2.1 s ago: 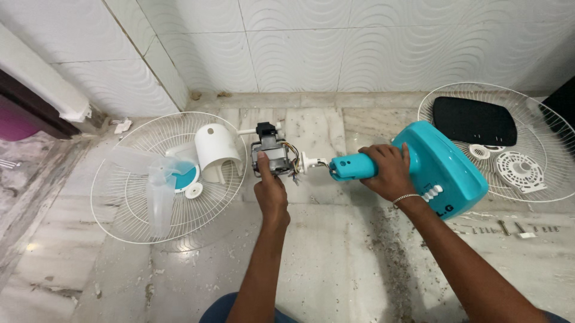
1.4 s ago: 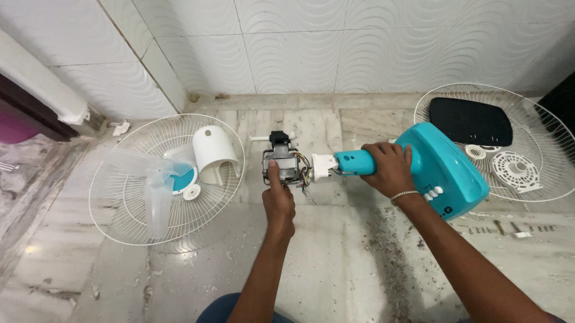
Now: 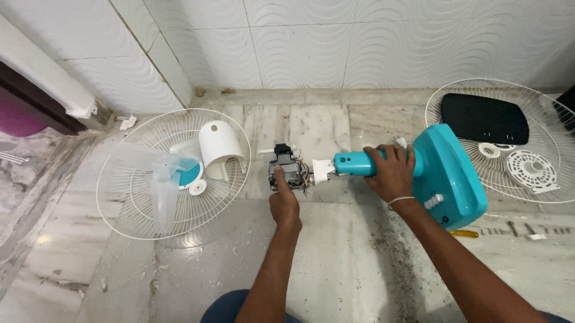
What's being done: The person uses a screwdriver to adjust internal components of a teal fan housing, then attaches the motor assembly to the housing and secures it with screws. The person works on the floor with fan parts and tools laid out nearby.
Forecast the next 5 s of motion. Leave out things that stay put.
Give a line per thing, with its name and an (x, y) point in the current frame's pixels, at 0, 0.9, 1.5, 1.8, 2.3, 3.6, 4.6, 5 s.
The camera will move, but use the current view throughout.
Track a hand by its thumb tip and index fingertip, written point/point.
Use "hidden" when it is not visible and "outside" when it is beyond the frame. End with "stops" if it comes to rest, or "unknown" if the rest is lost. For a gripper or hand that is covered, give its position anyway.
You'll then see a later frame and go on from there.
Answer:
fan motor assembly with white neck joint: (287, 171) (288, 173) (288, 171) (291, 173) (289, 185) (285, 180) (284, 186) (284, 186)
left hand: (278, 167)/(295, 192) (282, 168)/(297, 194) (283, 166)/(301, 190) (287, 168)/(302, 195) (280, 179)/(292, 205) (319, 192)/(310, 167) (321, 196)/(312, 168) (319, 194)/(315, 168)
right hand: (368, 176)/(366, 150) (353, 189)/(357, 155) (352, 162)/(335, 180) (343, 162)/(338, 171) (343, 167)/(336, 178) (354, 173)/(350, 180) (349, 178)/(345, 180) (349, 178)/(345, 178)

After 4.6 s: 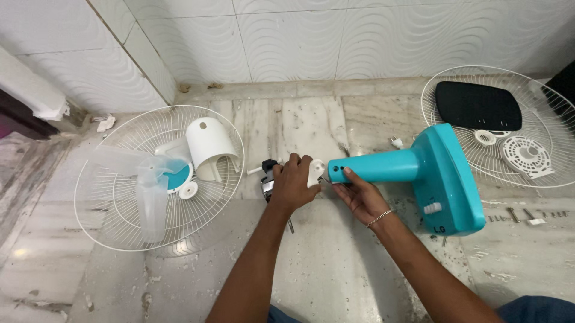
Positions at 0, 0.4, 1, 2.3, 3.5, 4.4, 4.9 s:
teal fan base housing: (422, 172) (423, 169) (421, 168) (416, 168) (406, 163) stops
left hand: (319, 191)/(308, 162) (317, 189)/(312, 163) (333, 188)/(304, 174) (318, 184)/(310, 167) (316, 200)/(310, 168) (322, 204)/(313, 161) (321, 200)/(319, 164)
right hand: (348, 171)/(343, 173) (348, 171)/(343, 171) (347, 169)/(340, 172) (340, 177)/(336, 174) (334, 175)/(330, 177) (330, 177)/(327, 176) (340, 192)/(337, 186)

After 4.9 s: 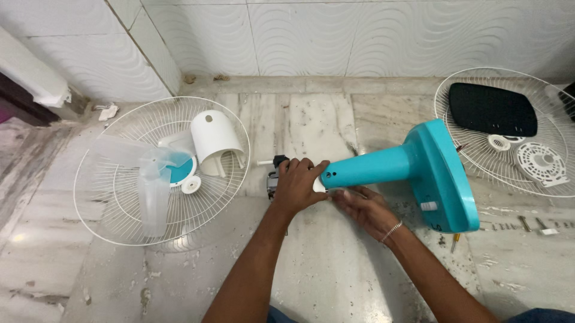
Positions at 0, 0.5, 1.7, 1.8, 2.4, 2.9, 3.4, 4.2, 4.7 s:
fan motor assembly with white neck joint: (282, 181) (284, 181) (283, 181) (282, 181) (301, 184) stops
metal bolt: (524, 223) (524, 223) (523, 215) (526, 209) (527, 157) (435, 175) (415, 187) stops
small metal nut: hidden hidden hidden hidden hidden (421, 170) (396, 183) stops
left hand: (328, 200)/(327, 163) (327, 198)/(325, 161) (328, 197)/(319, 159) (328, 198)/(318, 160) (341, 180)/(313, 142) (372, 168)/(369, 152) (391, 184)/(402, 179) (391, 182)/(388, 174) (403, 199)/(393, 168)
right hand: (347, 192)/(344, 186) (412, 246)/(406, 232) (518, 221)/(524, 221) (521, 216)/(529, 216) (508, 162)/(516, 162) (424, 183)/(422, 177) (405, 194)/(401, 186) (408, 196)/(405, 187) (409, 196)/(406, 187)

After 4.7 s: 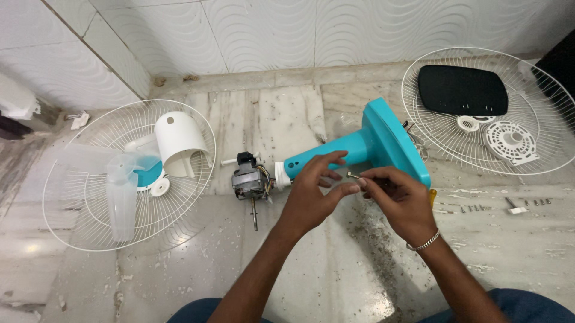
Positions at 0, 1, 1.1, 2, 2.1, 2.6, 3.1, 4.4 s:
metal bolt: (354, 176) (348, 184) (349, 183) hidden hidden hidden (330, 183) (284, 158)
small metal nut: (349, 174) (355, 185) (357, 184) (347, 220) (346, 223) (342, 235) (330, 236) (330, 236)
left hand: (354, 188)/(344, 158) (342, 171)/(340, 196) (341, 167)/(341, 194) (334, 205)/(327, 192) (332, 201)/(325, 189) (333, 198)/(324, 190) (332, 181)/(323, 179) (280, 153)/(278, 142)
right hand: (364, 185)/(362, 177) (360, 191)/(359, 183) (362, 189)/(361, 182) (372, 241)/(372, 238) (373, 253)/(372, 250) (353, 240)/(351, 235) (346, 210)/(345, 205) (347, 184)/(343, 180)

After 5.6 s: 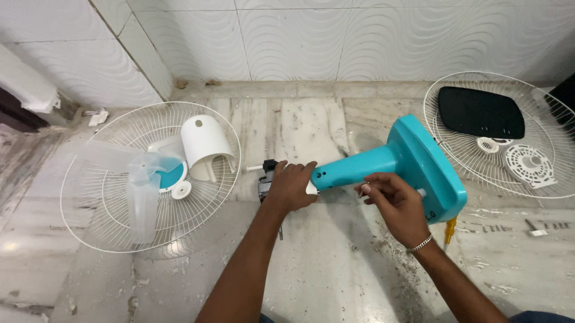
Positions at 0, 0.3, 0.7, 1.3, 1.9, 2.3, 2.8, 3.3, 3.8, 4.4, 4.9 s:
metal bolt: (365, 185) (357, 180) (332, 172) (327, 170) (324, 171) (323, 167) (322, 177) stops
left hand: (314, 200)/(314, 163) (314, 198)/(315, 168) (310, 194)/(312, 167) (318, 202)/(312, 170) (319, 204)/(313, 169) (322, 195)/(313, 172) stops
right hand: (367, 188)/(366, 179) (359, 182)/(360, 172) (339, 171)/(340, 164) (333, 170)/(334, 163) (330, 173)/(332, 165) (329, 171)/(332, 163) (329, 178)/(330, 170) (326, 178)/(326, 169) (324, 180)/(321, 172) (329, 185)/(316, 177) (349, 185)/(337, 176)

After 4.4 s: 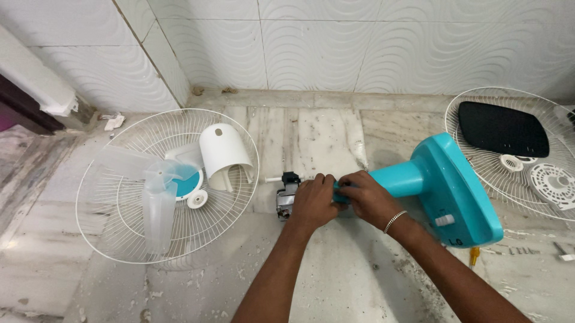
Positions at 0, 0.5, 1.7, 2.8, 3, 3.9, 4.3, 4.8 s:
teal fan base housing: (433, 184) (432, 184) (430, 181) (423, 179) (423, 180) (419, 151) (416, 150) (411, 155)
fan motor assembly with white neck joint: (292, 199) (292, 199) (296, 200) (293, 199) (293, 199) (303, 214) (304, 218) (298, 220)
small metal nut: (375, 266) (375, 266) (375, 266) (369, 263) (371, 265) (379, 251) (392, 230) (396, 222)
left hand: (343, 207)/(331, 187) (345, 208)/(330, 187) (346, 211)/(339, 190) (336, 204)/(332, 186) (334, 201)/(333, 185) (351, 213)/(337, 199) (353, 212)/(339, 206) (343, 221)/(333, 207)
right hand: (351, 200)/(339, 191) (374, 201)/(362, 192) (403, 240)/(397, 228) (373, 271)/(370, 264) (374, 269)/(372, 264) (381, 256)/(378, 250) (394, 233)/(392, 229) (398, 224)/(397, 221)

